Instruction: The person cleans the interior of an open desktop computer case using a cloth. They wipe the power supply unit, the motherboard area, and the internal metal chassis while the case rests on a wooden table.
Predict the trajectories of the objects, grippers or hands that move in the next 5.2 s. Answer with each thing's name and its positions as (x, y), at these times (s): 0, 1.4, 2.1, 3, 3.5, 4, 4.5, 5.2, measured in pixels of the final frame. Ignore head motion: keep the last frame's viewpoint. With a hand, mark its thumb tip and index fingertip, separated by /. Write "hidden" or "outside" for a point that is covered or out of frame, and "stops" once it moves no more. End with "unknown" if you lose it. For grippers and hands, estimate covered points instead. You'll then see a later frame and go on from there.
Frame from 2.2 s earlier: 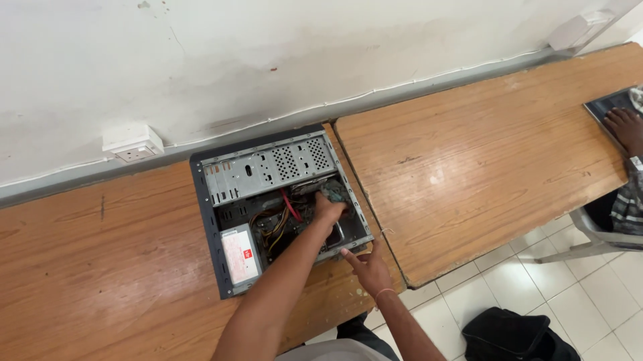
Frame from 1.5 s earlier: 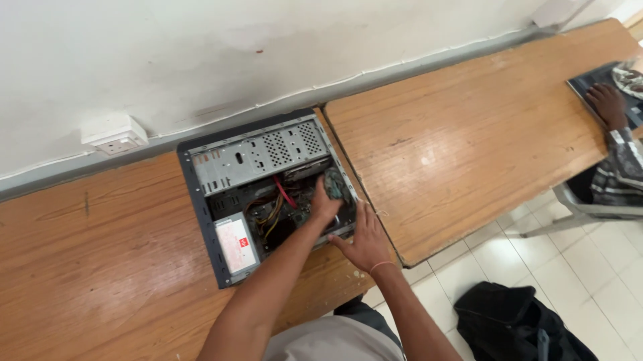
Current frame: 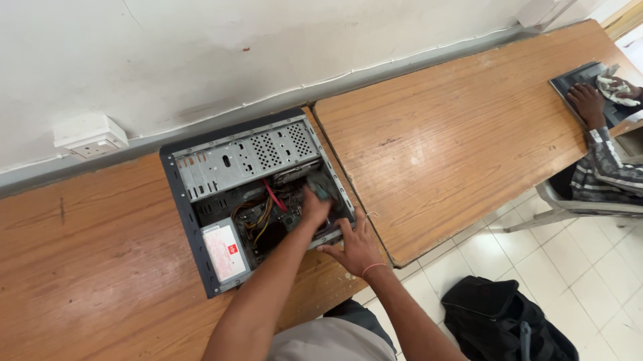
gray-green cleaning cloth: (321, 187) (329, 201) (322, 185) (319, 181) (316, 179) (328, 202) (317, 174) (329, 206)
left hand: (336, 199)/(316, 181) (327, 196)/(330, 183) (320, 192)/(317, 177) (325, 179)/(320, 176) (323, 179)/(317, 177) (327, 202)/(323, 193) (324, 173)/(314, 169) (333, 206)/(325, 200)

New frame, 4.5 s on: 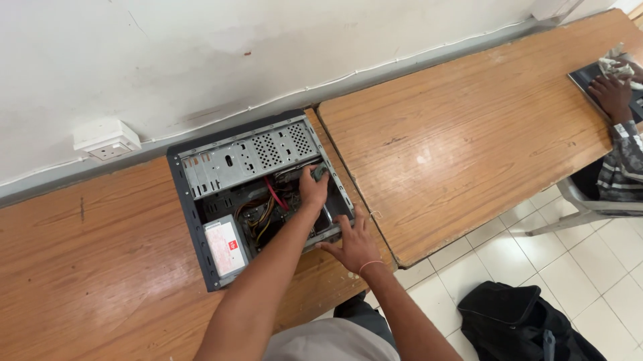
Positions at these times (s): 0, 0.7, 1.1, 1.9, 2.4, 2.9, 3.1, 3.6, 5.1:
gray-green cleaning cloth: (320, 174) (333, 206) (319, 183) (322, 182) (320, 174) (330, 196) (324, 189) (319, 175) (326, 194)
left hand: (327, 173)/(317, 169) (336, 206)/(329, 200) (328, 183)/(320, 179) (328, 182)/(321, 179) (327, 173)/(316, 172) (338, 194)/(326, 189) (334, 187)/(325, 183) (326, 173)/(316, 173) (328, 191)/(322, 188)

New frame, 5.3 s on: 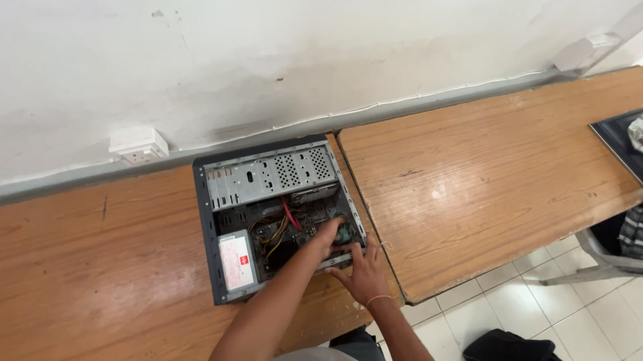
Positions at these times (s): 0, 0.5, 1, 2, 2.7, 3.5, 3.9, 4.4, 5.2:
gray-green cleaning cloth: (344, 232) (332, 200) (333, 214) (329, 202) (345, 231) (333, 201) (337, 215) (333, 200) (332, 203)
left hand: (344, 219)/(349, 224) (338, 197)/(331, 194) (340, 219)/(332, 212) (338, 205)/(332, 201) (351, 234)/(348, 229) (340, 202)/(330, 200) (339, 211)/(341, 216) (334, 194)/(334, 192) (332, 193)/(331, 194)

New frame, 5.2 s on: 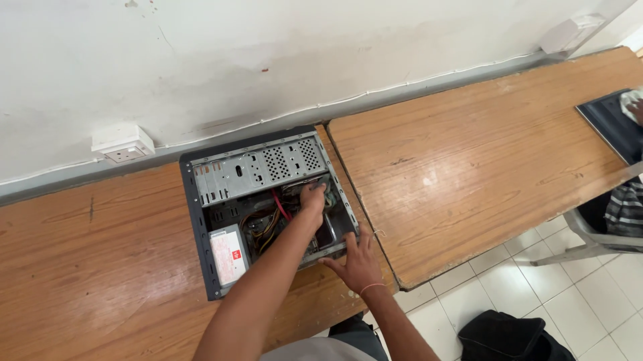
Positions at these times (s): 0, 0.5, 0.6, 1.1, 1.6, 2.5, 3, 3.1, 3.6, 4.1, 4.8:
gray-green cleaning cloth: (325, 193) (312, 193) (322, 191) (305, 190) (321, 186) (338, 198) (335, 194) (333, 201) (331, 193) (337, 212) (336, 197)
left hand: (325, 183)/(324, 183) (297, 197)/(300, 196) (311, 191)/(316, 190) (289, 192)/(291, 193) (320, 184)/(315, 188) (327, 187)/(332, 189) (343, 205)/(335, 195) (344, 209)/(337, 196) (330, 183)/(330, 185) (342, 210)/(331, 203) (332, 187)/(334, 191)

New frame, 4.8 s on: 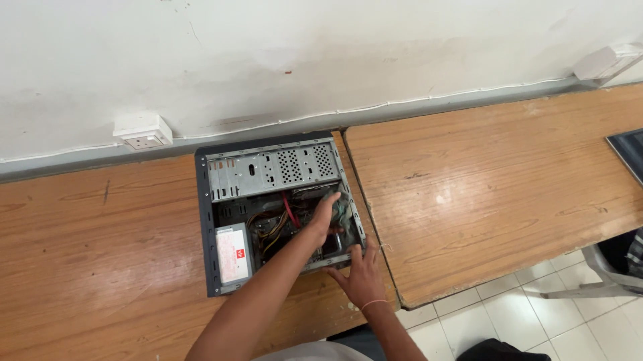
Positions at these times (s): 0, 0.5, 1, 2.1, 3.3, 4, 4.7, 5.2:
gray-green cleaning cloth: (341, 209) (336, 213) (334, 204) (324, 244) (270, 262) (301, 253) (270, 236) (277, 221)
left hand: (337, 198)/(339, 203) (342, 214)/(342, 212) (337, 197)/(339, 198) (323, 247)/(324, 250) (231, 269)/(228, 258) (225, 266)/(227, 258) stops
right hand: (325, 270)/(351, 250) (325, 273)/(349, 249) (325, 271)/(351, 250) (337, 253)/(345, 237) (255, 269)/(277, 250) (295, 261)/(305, 238) (262, 243)/(267, 228) (287, 215)/(290, 206)

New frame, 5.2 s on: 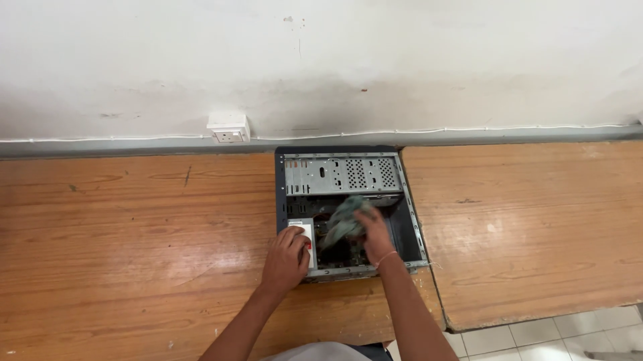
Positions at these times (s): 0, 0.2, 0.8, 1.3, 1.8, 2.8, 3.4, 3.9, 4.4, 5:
gray-green cleaning cloth: (346, 218) (372, 206) (373, 206) (369, 216) hidden hidden (327, 256) (328, 242) (329, 230) (318, 234)
right hand: (357, 213)/(357, 206) (393, 208)/(389, 207) (382, 203)/(392, 207) (376, 222)/(379, 203) (387, 257)/(390, 250) (381, 262)/(383, 260) (340, 254)/(323, 246) (326, 267)/(323, 257) (326, 229)/(322, 215) (315, 234)/(325, 225)

